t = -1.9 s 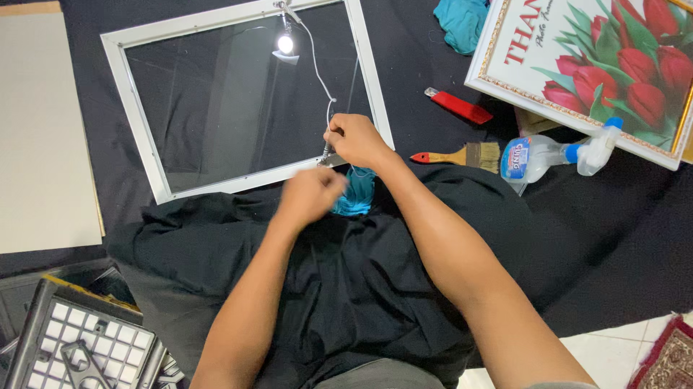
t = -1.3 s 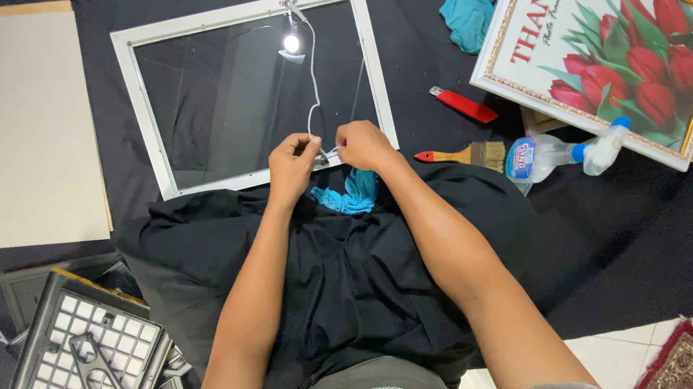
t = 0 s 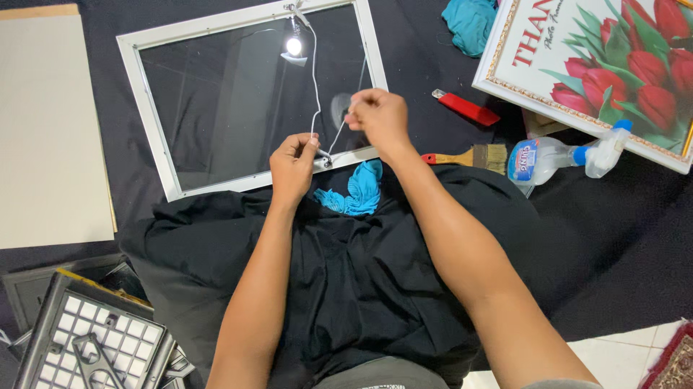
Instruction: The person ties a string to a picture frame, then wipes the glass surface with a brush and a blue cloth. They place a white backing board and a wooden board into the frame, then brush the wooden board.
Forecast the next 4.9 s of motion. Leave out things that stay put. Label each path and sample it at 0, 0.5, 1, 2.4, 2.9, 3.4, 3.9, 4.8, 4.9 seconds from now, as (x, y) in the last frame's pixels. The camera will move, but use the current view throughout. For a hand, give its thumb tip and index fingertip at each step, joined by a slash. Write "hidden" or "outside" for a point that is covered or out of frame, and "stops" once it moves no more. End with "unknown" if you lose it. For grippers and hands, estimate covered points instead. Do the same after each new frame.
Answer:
right hand: (355, 104)/(351, 102) (326, 152)/(315, 142) (339, 144)/(336, 139) (357, 109)/(358, 117) (327, 164)/(327, 156) (331, 162)/(334, 158) (326, 169)/(336, 160) (330, 137)/(325, 132) (330, 144)/(323, 138)

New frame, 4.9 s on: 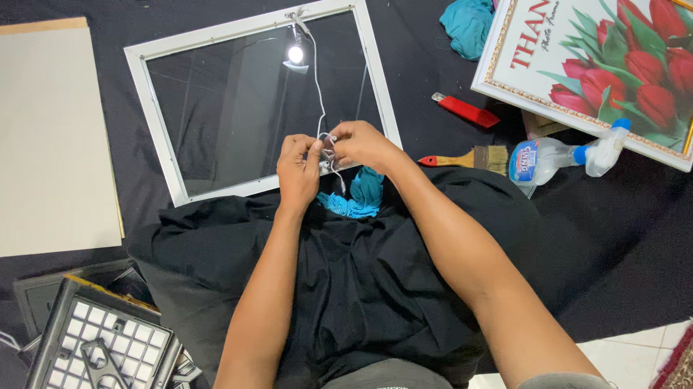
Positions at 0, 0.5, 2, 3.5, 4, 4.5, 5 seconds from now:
right hand: (332, 149)/(325, 143) (328, 145)/(322, 143) (334, 154)/(333, 149) (332, 149)/(321, 149) (335, 153)/(335, 148) (325, 165)/(325, 156) (355, 139)/(361, 136)

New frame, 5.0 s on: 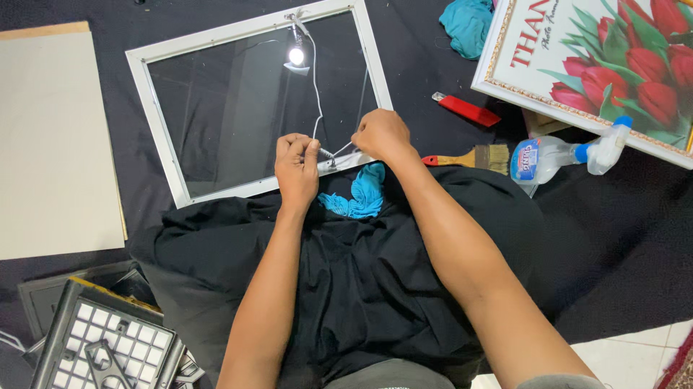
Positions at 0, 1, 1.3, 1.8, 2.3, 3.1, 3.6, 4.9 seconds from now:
left hand: (316, 142)/(315, 145) (318, 141)/(317, 146) (314, 143)/(317, 150) (306, 141)/(309, 150) stops
right hand: (355, 140)/(362, 137) (342, 150)/(338, 147) (339, 163)/(339, 157) (332, 169)/(336, 155) (336, 165)/(333, 159) (329, 142)/(317, 127) (321, 163)/(318, 151) (329, 151)/(317, 138)

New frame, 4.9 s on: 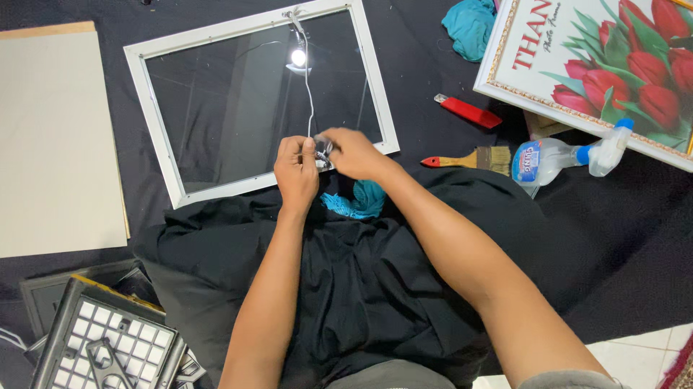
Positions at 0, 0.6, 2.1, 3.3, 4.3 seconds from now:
right hand: (331, 151)/(320, 138) (328, 155)/(325, 148) (331, 159)/(334, 154) (346, 152)/(326, 139) (317, 167)/(314, 150)

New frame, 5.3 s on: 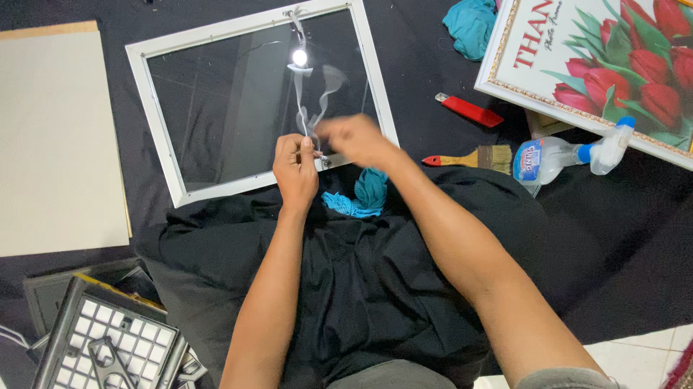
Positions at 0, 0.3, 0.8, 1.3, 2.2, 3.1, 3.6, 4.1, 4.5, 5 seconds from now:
right hand: (338, 134)/(322, 124) (338, 154)/(323, 142) (327, 160)/(331, 152) (333, 137)/(333, 142) (335, 154)/(311, 131) (319, 160)/(323, 156) (333, 139)/(334, 146) (403, 70)/(400, 79) (328, 157)/(316, 155) (327, 159)/(330, 152)

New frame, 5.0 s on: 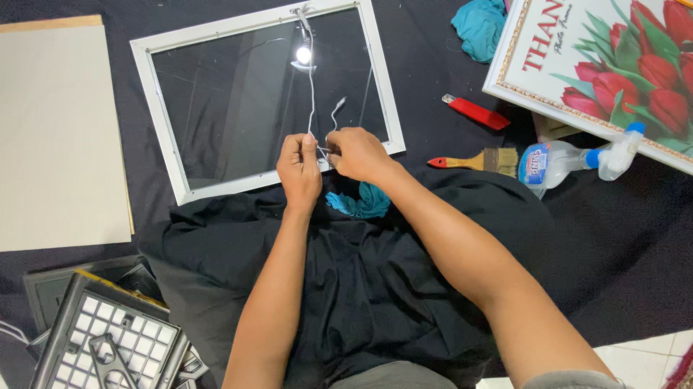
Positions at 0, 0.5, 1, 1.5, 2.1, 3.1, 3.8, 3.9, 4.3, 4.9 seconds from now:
white string: (311, 117) (330, 115) (325, 131) (316, 131) (323, 140) (310, 124) (313, 124) stops
left hand: (308, 137)/(313, 143) (327, 158)/(325, 154) (369, 257)/(378, 251) (322, 156)/(318, 152) (324, 152)/(323, 153) (311, 145)/(308, 151) (323, 153)/(320, 155) (322, 155)/(321, 154) (319, 153)/(316, 152) (315, 147)/(317, 147)
right hand: (331, 159)/(334, 151) (335, 137)/(338, 137) (326, 136)/(328, 140) (317, 149)/(313, 143) (358, 164)/(363, 157) (329, 160)/(330, 149) (367, 132)/(373, 124) (364, 118)/(369, 119) (326, 158)/(326, 158) (326, 179)/(337, 172)

